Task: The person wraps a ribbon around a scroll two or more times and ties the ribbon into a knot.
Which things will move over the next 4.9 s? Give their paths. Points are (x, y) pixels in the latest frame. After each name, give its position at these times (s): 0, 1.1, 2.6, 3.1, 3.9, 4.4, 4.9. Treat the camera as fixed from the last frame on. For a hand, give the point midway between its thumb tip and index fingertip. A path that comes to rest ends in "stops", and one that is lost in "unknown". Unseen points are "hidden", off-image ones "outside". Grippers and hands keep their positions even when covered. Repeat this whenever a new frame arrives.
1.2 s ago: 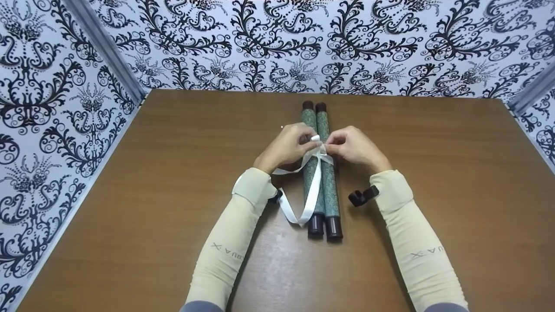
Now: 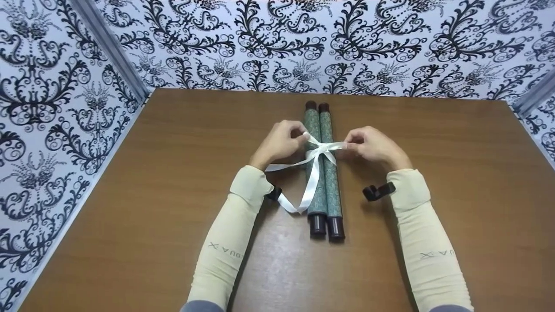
left hand: (309, 140) (311, 143) (308, 140) (311, 144) (306, 146) (304, 146) (301, 148)
right hand: (345, 150) (335, 148) (339, 145) (336, 148) (356, 146) (361, 150) (361, 157)

